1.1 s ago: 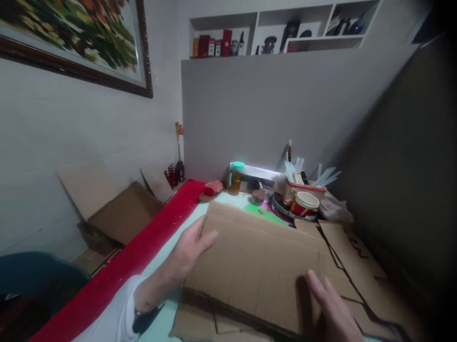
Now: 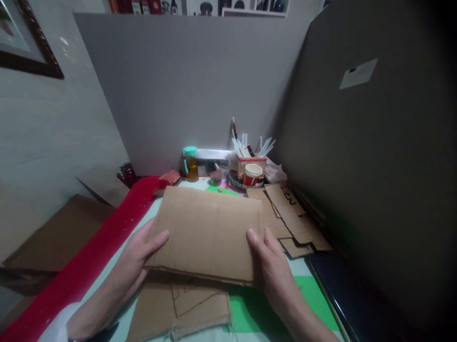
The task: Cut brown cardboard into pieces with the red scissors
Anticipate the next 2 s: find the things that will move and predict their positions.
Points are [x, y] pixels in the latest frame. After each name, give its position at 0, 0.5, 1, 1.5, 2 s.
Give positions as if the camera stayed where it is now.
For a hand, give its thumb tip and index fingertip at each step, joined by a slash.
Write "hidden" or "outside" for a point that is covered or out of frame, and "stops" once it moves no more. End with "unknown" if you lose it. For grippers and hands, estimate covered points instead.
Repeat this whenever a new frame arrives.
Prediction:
brown cardboard sheets: [207, 235] [212, 235] [221, 228] [216, 233] [214, 231]
left hand: [172, 227]/[173, 209] [168, 227]/[170, 208] [169, 227]/[170, 210] [204, 261]/[217, 254] [202, 263]/[211, 265]
right hand: [251, 226]/[245, 216] [252, 229]/[251, 216] [255, 227]/[255, 221] [246, 240]/[245, 237] [245, 232]/[244, 223]

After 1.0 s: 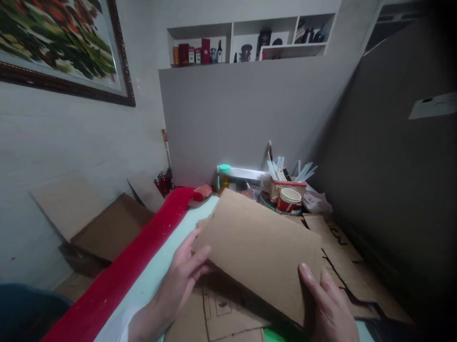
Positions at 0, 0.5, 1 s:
brown cardboard sheets: [258, 255] [252, 259] [249, 256]
left hand: [212, 242]/[209, 224] [244, 287]/[253, 283] [241, 289]/[247, 294]
right hand: [297, 263]/[295, 255] [285, 275]/[284, 272] [286, 266]/[280, 254]

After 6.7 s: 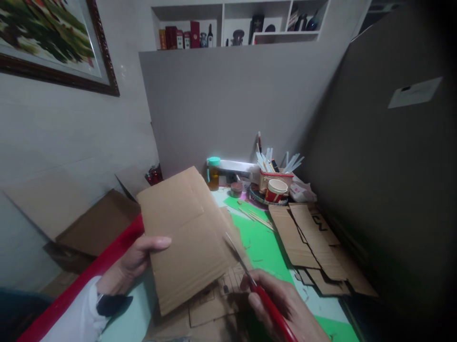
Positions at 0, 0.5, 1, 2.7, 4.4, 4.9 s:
brown cardboard sheets: [186, 237] [190, 245] [191, 247] [204, 245] stops
left hand: [170, 242]/[178, 231] [175, 246]/[185, 244] [176, 249]/[185, 248] [195, 244]/[191, 213] [198, 243]/[182, 213] [190, 241]/[180, 211]
right hand: [247, 290]/[242, 300] [248, 290]/[244, 297] [240, 290]/[248, 301] [240, 295]/[237, 256] unknown

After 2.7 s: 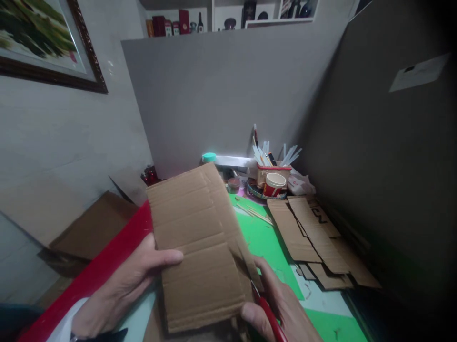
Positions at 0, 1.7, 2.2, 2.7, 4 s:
red-handled scissors: [261, 302] hidden hidden [256, 273] [300, 287]
brown cardboard sheets: [200, 247] [198, 249] [198, 248] [177, 230] [217, 258]
left hand: [189, 247]/[185, 212] [191, 245]/[175, 213] [184, 244]/[173, 212] [161, 226]/[152, 203] [201, 260]/[196, 239]

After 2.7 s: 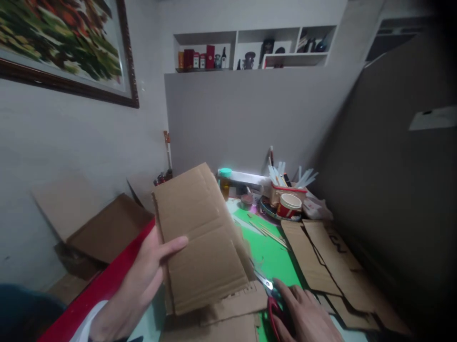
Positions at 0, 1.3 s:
red-handled scissors: [271, 296] [323, 314]
brown cardboard sheets: [200, 239] [236, 272]
left hand: [189, 233]/[178, 211] [222, 272]/[212, 251]
right hand: [277, 308]/[271, 282] [263, 267]/[259, 258]

